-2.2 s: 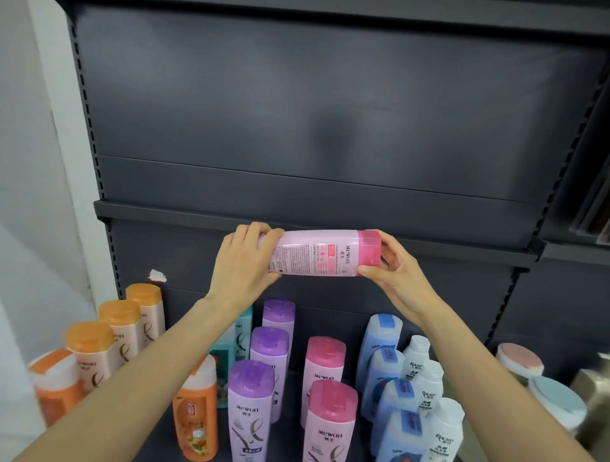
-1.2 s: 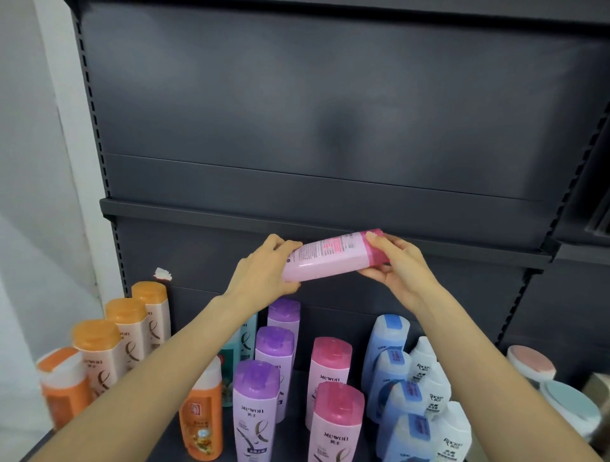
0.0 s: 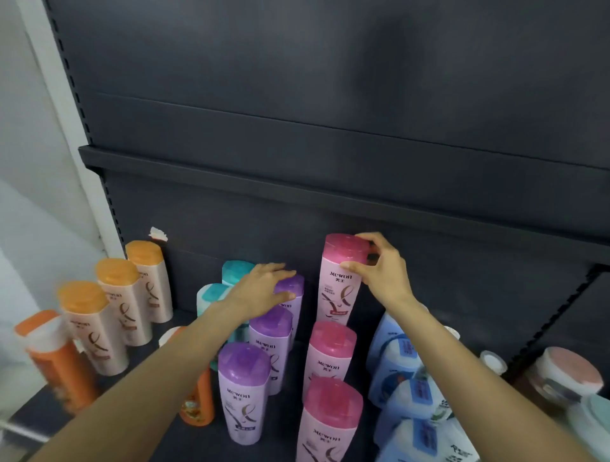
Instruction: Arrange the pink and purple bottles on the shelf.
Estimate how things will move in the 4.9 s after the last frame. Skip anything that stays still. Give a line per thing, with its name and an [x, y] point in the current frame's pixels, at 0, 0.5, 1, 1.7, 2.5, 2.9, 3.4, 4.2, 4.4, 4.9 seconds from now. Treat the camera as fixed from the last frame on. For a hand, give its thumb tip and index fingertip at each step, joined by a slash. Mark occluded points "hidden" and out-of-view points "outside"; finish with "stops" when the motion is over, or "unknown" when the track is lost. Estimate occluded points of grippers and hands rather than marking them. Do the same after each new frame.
pink shampoo bottle: [339, 282] [336, 305] stops
purple shampoo bottle: [291, 301] [291, 301] [291, 301] [293, 301] [275, 270] [241, 246] [257, 245] [267, 234] [267, 232] [272, 239]
left hand: [292, 293]/[294, 268] [293, 297]/[298, 274] [293, 295]/[299, 273] [295, 292]/[290, 267] [279, 250]/[270, 217] [211, 217]/[200, 185] [199, 212]/[191, 192] [198, 254]/[189, 190] [195, 258]/[178, 194] [207, 247]/[190, 168]
right hand: [339, 265]/[352, 239] [335, 299]/[348, 281] [334, 313]/[347, 294] [339, 300]/[334, 283] [306, 286]/[311, 260] [282, 295]/[282, 264] [300, 280]/[315, 250] [350, 246]/[341, 232] [346, 251]/[347, 220] [350, 243]/[345, 232]

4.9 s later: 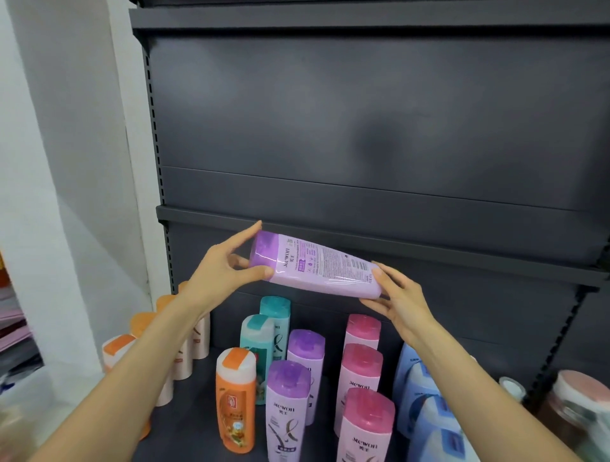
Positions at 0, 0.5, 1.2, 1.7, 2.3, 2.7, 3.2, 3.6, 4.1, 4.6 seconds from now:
purple shampoo bottle: [316, 266] [316, 269] [314, 277] [317, 316] [317, 338] stops
purple shampoo bottle: [306, 364] [306, 364] [306, 364] [306, 364] [306, 364] [306, 364] [306, 364] [309, 364] [295, 329] [296, 283]
left hand: [274, 270]/[262, 217] [276, 256]/[266, 240] [307, 252]/[296, 234] [329, 297]/[321, 276] [324, 323]/[322, 303] [313, 320]/[321, 302] [318, 326]/[315, 317] [307, 355]/[313, 328] [296, 310]/[299, 284] [279, 259]/[281, 228]
right hand: [373, 270]/[367, 262] [364, 283]/[357, 283] [360, 298]/[359, 300] [359, 324]/[353, 311] [358, 322]/[354, 311] [359, 322]/[354, 312] [354, 342]/[354, 325] [351, 356]/[351, 339] [346, 344]/[347, 331] [339, 305]/[328, 328]

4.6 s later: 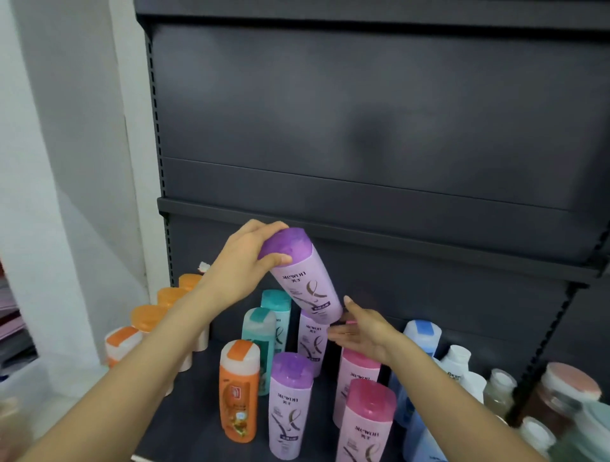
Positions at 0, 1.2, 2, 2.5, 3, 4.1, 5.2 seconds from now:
purple shampoo bottle: [305, 276] [327, 252] [316, 258] [313, 269] [309, 269] [297, 295] [312, 360]
left hand: [288, 253]/[289, 222] [274, 296]/[263, 241] [250, 240]/[262, 248] [260, 263]/[254, 262] [253, 257]/[241, 266] [283, 271]/[272, 247] [310, 345]/[325, 323]
right hand: [342, 299]/[331, 321] [388, 241]/[382, 229] [375, 250]/[367, 251] [363, 252]/[359, 271] [365, 245]/[362, 272] [352, 339]/[353, 321] [352, 351]/[351, 336]

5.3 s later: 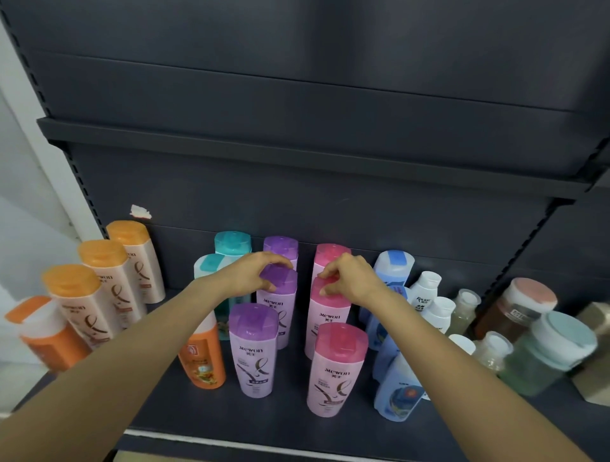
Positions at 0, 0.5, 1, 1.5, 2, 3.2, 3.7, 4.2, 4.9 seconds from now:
purple shampoo bottle: [254, 351] [254, 351] [253, 358] [211, 366] [143, 392] [106, 420] outside [104, 446] [211, 321]
left hand: [273, 289]/[290, 264] [272, 277]/[279, 249] [252, 347]/[264, 302] [175, 387]/[164, 313] outside outside outside outside [136, 297]/[130, 262]
right hand: [321, 292]/[320, 275] [325, 283]/[322, 265] [327, 349]/[321, 318] [280, 364]/[287, 339] [251, 397]/[241, 401] [179, 431]/[214, 399] outside/[193, 407] [190, 421]/[236, 424] [304, 325]/[322, 292]

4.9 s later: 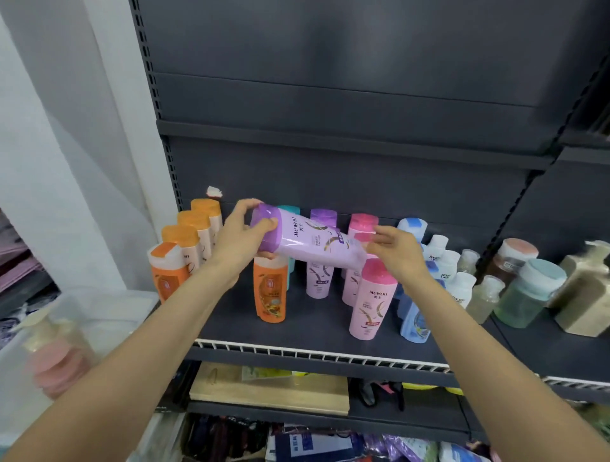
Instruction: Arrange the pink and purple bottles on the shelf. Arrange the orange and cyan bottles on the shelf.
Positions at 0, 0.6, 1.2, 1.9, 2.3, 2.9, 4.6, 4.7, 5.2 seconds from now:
purple shampoo bottle: [309, 239] [317, 287] [322, 289] stops
orange bottle with white cap: [271, 285] [271, 285] [271, 285] [270, 286] [269, 286] [256, 226] [280, 202] [281, 199] [276, 191]
left hand: [271, 218]/[262, 200] [323, 263]/[329, 238] [325, 262]/[339, 242] [274, 267]/[280, 240] [276, 263]/[281, 241] [245, 200]/[236, 180] [228, 208]/[238, 239] [231, 206]/[243, 230] [234, 205]/[223, 190]
right hand: [364, 245]/[372, 228] [367, 273]/[362, 258] [365, 273]/[360, 257] [317, 261]/[313, 242] [317, 260]/[313, 244] [295, 233]/[296, 229] [317, 165]/[322, 176] [319, 165]/[322, 175] [326, 180]/[316, 180]

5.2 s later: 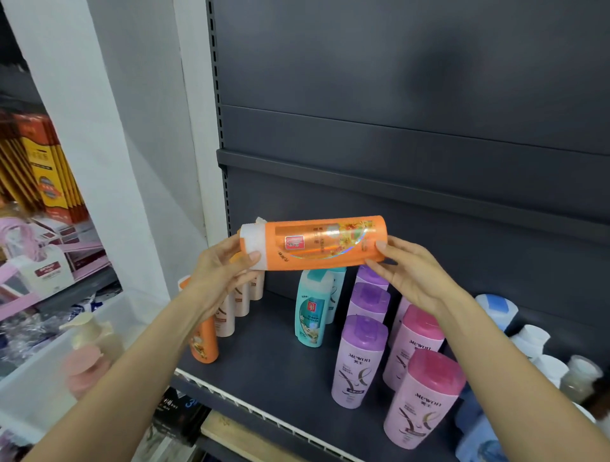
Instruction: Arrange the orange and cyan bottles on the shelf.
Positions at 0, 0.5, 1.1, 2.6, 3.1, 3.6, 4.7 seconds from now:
orange bottle with white cap: [315, 243] [324, 248] [295, 271] [288, 329] [286, 324] stops
cyan bottle with white cap: [313, 308] [313, 308] [313, 308] [313, 308] [315, 282] [317, 273] [309, 225]
left hand: [260, 256]/[256, 234] [275, 254]/[269, 217] [267, 265]/[268, 231] [304, 309]/[311, 285] [298, 306]/[306, 289] [300, 291]/[305, 273] [284, 237]/[296, 202]
right hand: [376, 242]/[364, 238] [378, 247]/[371, 239] [352, 309]/[350, 295] [325, 294]/[329, 282] [313, 286]/[327, 265] [323, 263]/[334, 252] [346, 216]/[355, 211]

